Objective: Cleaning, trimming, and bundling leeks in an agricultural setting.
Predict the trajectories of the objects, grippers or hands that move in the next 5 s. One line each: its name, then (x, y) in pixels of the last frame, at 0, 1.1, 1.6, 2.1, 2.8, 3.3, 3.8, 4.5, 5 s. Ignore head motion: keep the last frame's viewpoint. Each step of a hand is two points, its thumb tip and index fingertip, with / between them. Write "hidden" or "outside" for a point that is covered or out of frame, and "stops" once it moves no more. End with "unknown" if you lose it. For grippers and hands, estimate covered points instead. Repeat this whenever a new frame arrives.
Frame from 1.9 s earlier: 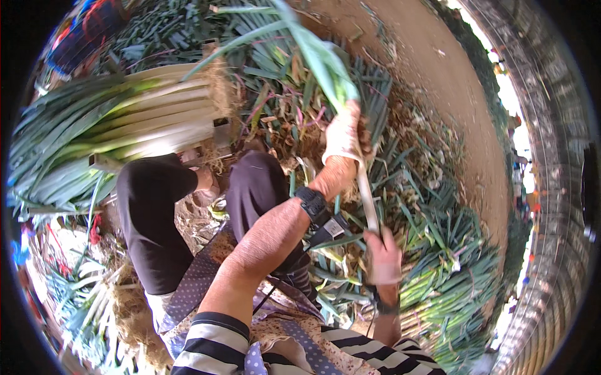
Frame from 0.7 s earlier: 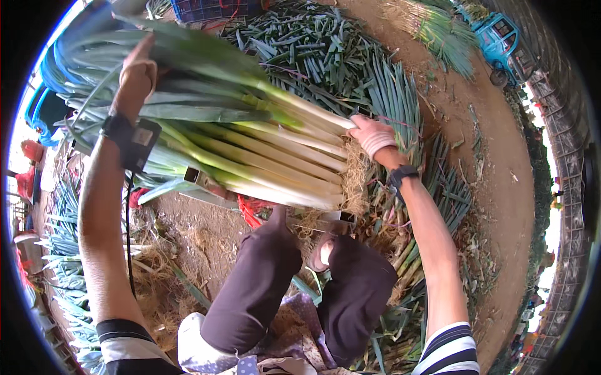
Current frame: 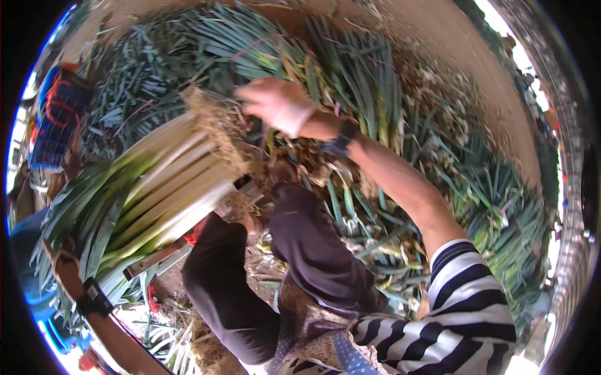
thick leek with roots and broad leaves: hidden (432, 134) (418, 110) (508, 196) (559, 208) (522, 167) (549, 224) (533, 196) (529, 223)
left hand: (61, 258)/(65, 262) (400, 120)/(399, 129) (394, 117)/(394, 127) (422, 166)/(418, 165) (448, 165)/(441, 142) (406, 134)/(402, 155) (446, 161)/(441, 140) (435, 174)/(428, 176) (420, 113)/(419, 119)
right hand: (246, 113)/(246, 102) (371, 172)/(374, 173) (369, 148)/(361, 146) (417, 283)/(421, 268) (400, 223)/(415, 216) (420, 197)/(419, 187) (453, 257)/(435, 263) (435, 200)/(425, 199) (453, 254)/(429, 259)

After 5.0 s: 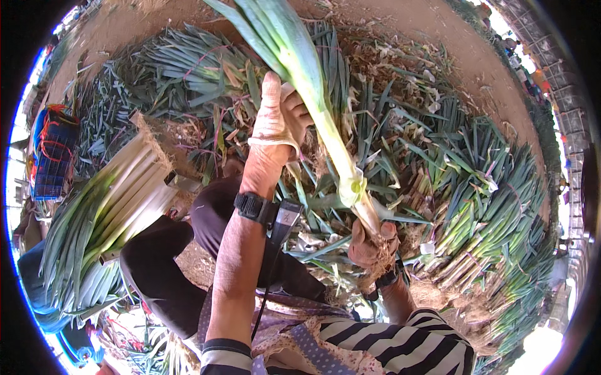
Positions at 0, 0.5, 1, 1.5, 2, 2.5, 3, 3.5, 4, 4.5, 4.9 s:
thick leek with roots and broad leaves: (320, 117) (303, 130) (301, 153) (278, 168) (261, 162) (237, 177) (249, 178) (254, 147) (246, 172) (240, 142) (235, 167)
left hand: (268, 76)/(301, 82) (275, 87)/(282, 95) (250, 99)/(287, 116) (220, 97)/(285, 125) (230, 105)/(256, 122) (210, 100)/(242, 115) (209, 83)/(242, 85) (180, 87)/(204, 85) (224, 67)/(238, 84) (180, 76)/(210, 79) (185, 73)/(213, 78)
right hand: (389, 220)/(355, 230) (319, 159)/(331, 140) (302, 145)/(297, 136) (293, 162)/(295, 145) (326, 205)/(325, 207) (310, 202)/(319, 211) (370, 284)/(367, 278) (338, 238)/(357, 198) (317, 211)/(315, 212) (364, 241)/(369, 224) (309, 229)/(312, 225)

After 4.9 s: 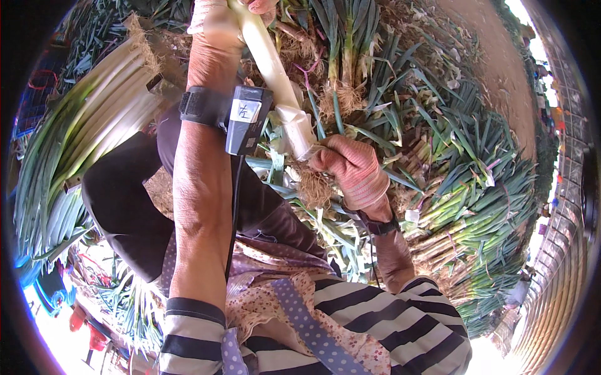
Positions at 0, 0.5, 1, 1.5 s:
thick leek with roots and broad leaves: (257, 39) (237, 32) (236, 20) (245, 30)
right hand: (313, 160)/(317, 156) (331, 207)/(349, 193) (341, 132)/(318, 157) (368, 225)/(385, 204)

